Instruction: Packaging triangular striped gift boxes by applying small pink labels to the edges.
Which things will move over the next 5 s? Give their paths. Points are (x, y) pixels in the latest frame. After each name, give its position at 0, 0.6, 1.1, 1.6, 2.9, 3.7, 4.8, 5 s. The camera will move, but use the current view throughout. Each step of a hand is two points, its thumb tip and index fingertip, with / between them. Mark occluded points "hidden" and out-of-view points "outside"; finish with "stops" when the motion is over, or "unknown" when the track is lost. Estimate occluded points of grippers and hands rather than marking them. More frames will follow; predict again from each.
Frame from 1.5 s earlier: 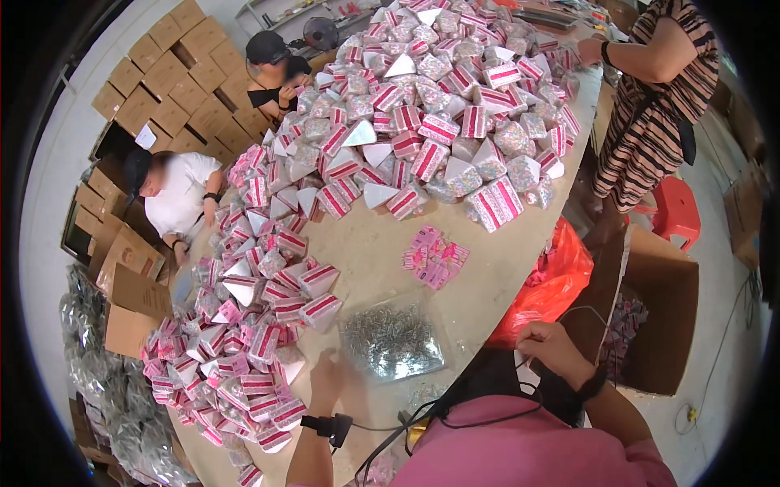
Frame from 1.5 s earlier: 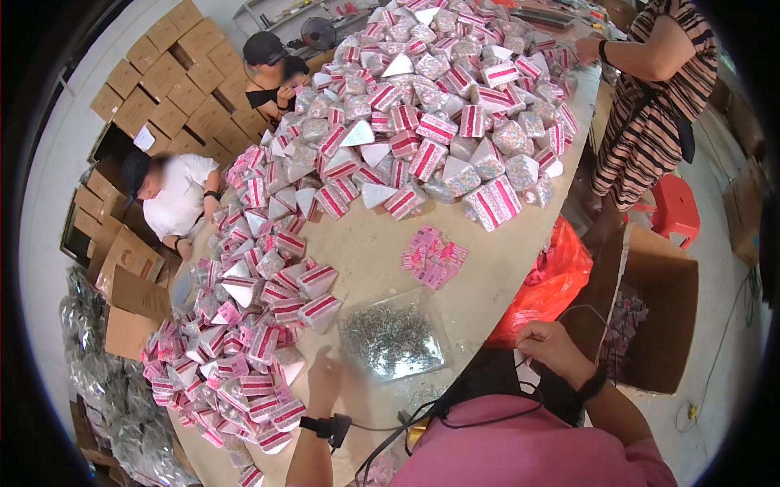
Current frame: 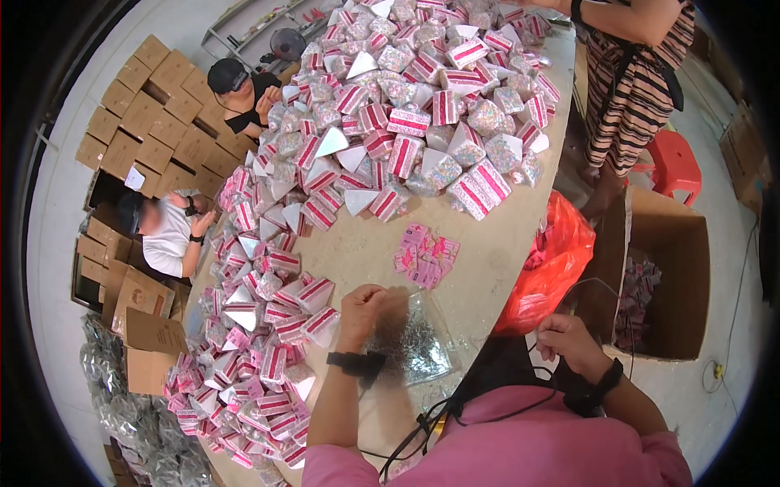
small pink label: hidden (415, 248) (402, 245) (494, 295) (494, 314) (496, 349) (477, 336) (509, 311)
left hand: (382, 294)/(383, 292) (435, 270)/(431, 265) (405, 240)/(402, 249) (469, 294)/(481, 288) (493, 319)/(488, 319) (497, 369)/(509, 334) (473, 332)/(472, 346) (449, 260)/(447, 266)
right hand: (542, 335)/(542, 338) (535, 341)/(532, 338) (537, 333)/(537, 330) (507, 292)/(511, 292) (501, 309)/(498, 309) (492, 349)/(487, 357) (482, 343)/(487, 338) (512, 313)/(509, 311)

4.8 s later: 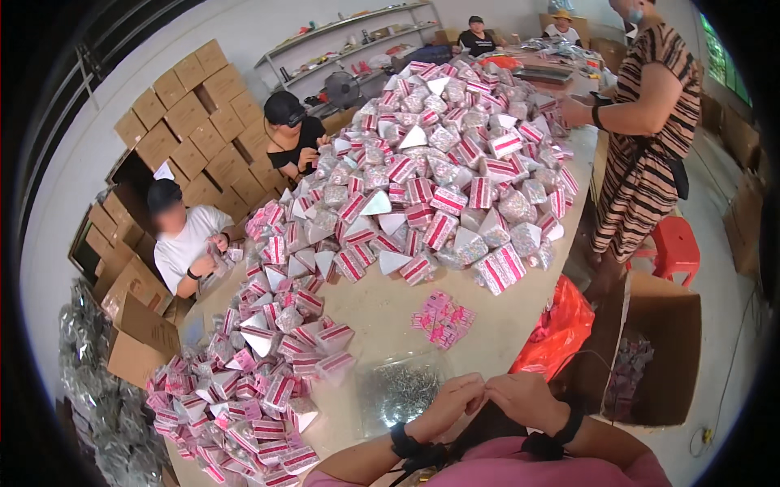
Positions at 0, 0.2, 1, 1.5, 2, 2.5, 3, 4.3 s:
triangular striped gift box: hidden hidden (448, 296) (501, 330) (500, 339) (498, 339) (493, 340) (488, 337)
small pink label: (485, 390) (513, 373) (525, 348) (525, 347) hidden hidden hidden hidden
left hand: (482, 387)/(479, 399) (470, 324)/(466, 330) (440, 296)/(436, 287) (492, 340)/(483, 319) (500, 355)/(479, 332) (501, 355)/(476, 333) (501, 356)/(470, 333) (500, 352)/(468, 334)
right hand: (490, 395)/(494, 392) (516, 375)/(514, 373) (532, 350)/(525, 348) (535, 356)/(532, 346) (533, 365)/(533, 356) (534, 364)/(535, 355) (531, 362)/(530, 354) (525, 359)/(527, 356)

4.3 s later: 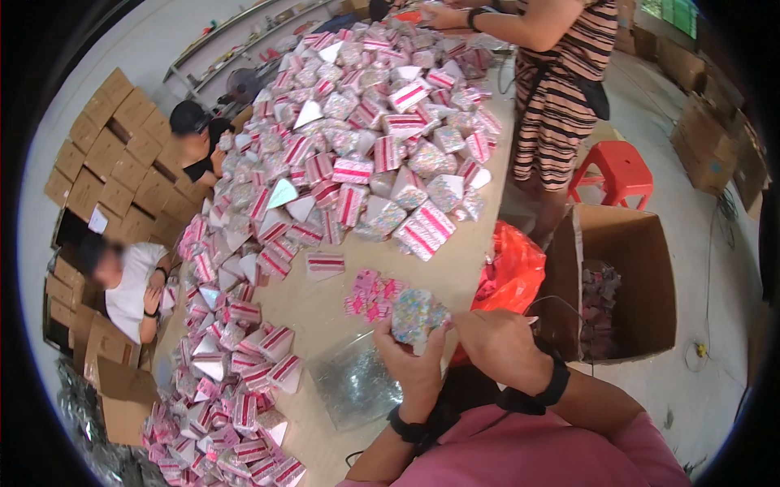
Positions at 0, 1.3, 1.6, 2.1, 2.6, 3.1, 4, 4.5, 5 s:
triangular striped gift box: (418, 315) (427, 314) (433, 315) (435, 318) (435, 319) (437, 318) (215, 391) stops
left hand: (437, 328)/(397, 315) (440, 326)/(409, 314) (443, 325)/(415, 318) (443, 328)/(416, 318) (448, 331)/(414, 319) (445, 332)/(417, 322) (315, 379)/(301, 366) (371, 373)/(364, 372) (344, 370)/(347, 373)
right hand: (466, 332)/(468, 328) (463, 327)/(467, 325) (466, 324)/(468, 322) (469, 326)/(467, 324) (470, 325)/(473, 326) (455, 333)/(447, 302) (468, 334)/(463, 333) (475, 345)/(470, 345) (469, 353)/(463, 353)

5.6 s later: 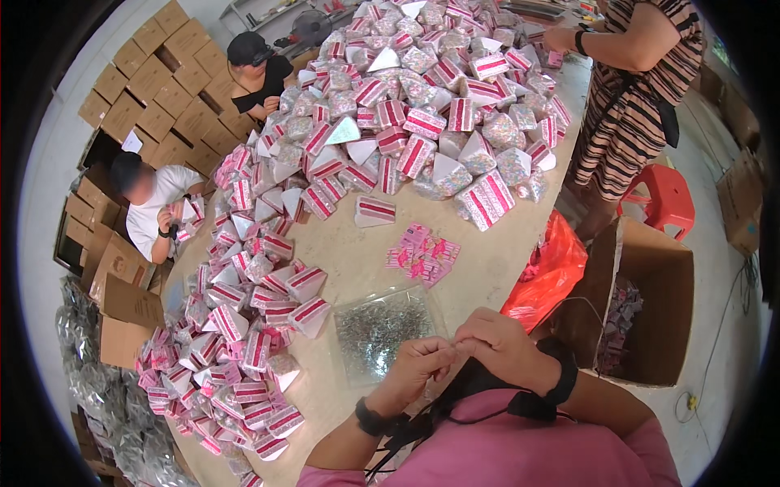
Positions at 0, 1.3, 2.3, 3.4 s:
small pink label: hidden (515, 298) (512, 310) (501, 320)
left hand: (453, 351)/(453, 361) (493, 277)/(515, 279) (509, 300)/(503, 302) (499, 312)/(492, 321)
right hand: (464, 345)/(460, 339) (530, 289)/(535, 289) (528, 293)/(522, 299) (498, 328)/(502, 322)

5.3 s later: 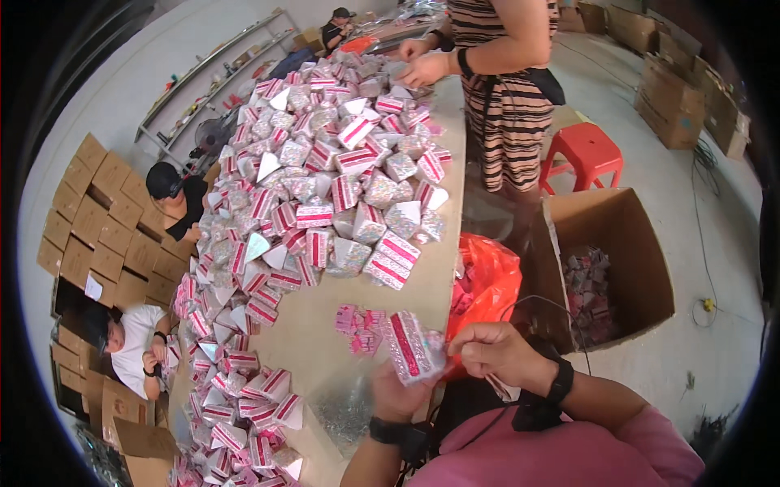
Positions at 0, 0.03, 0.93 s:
triangular striped gift box: (412, 347) (419, 350) (446, 358)
small pink label: (450, 349) (452, 352) (465, 366)
left hand: (389, 345)/(416, 324) (396, 346)/(424, 326) (448, 376)/(446, 338)
right hand: (463, 352)/(453, 351) (464, 354)/(453, 352) (480, 368)/(469, 369)

